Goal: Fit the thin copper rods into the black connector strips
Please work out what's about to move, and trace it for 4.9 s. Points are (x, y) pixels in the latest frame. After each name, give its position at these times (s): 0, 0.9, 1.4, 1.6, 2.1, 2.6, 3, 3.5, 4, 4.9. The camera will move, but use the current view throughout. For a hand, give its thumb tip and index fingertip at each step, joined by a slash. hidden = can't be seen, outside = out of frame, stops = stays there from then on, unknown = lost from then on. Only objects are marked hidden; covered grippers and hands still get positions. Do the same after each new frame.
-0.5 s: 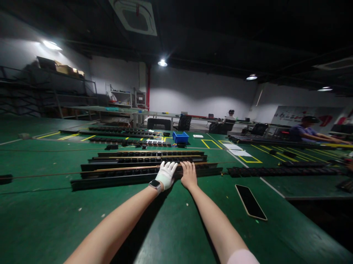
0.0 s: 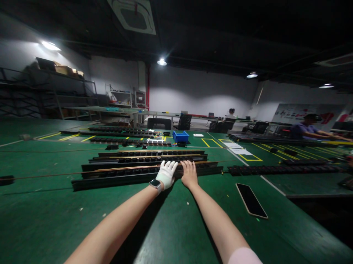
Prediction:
right hand: (185, 173)/(181, 162) (187, 174)/(181, 161) (210, 158)/(206, 149) (214, 171)/(210, 156) (211, 172)/(204, 158) (206, 172)/(199, 158) (203, 173)/(195, 159) (197, 172)/(189, 162) (195, 174)/(188, 160) (191, 172)/(183, 160)

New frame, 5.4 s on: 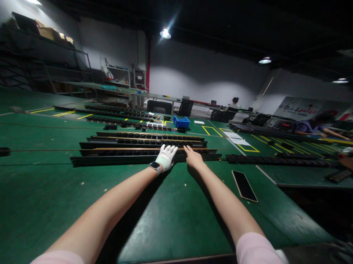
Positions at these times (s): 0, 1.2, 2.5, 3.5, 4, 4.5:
smartphone with light-colored case: (244, 186) (244, 186) (241, 182) (250, 175) (245, 175) (249, 181)
right hand: (189, 158)/(184, 146) (189, 158)/(184, 145) (232, 179)/(249, 173) (260, 174)/(247, 168) (255, 171)/(242, 168) (255, 169)/(252, 176)

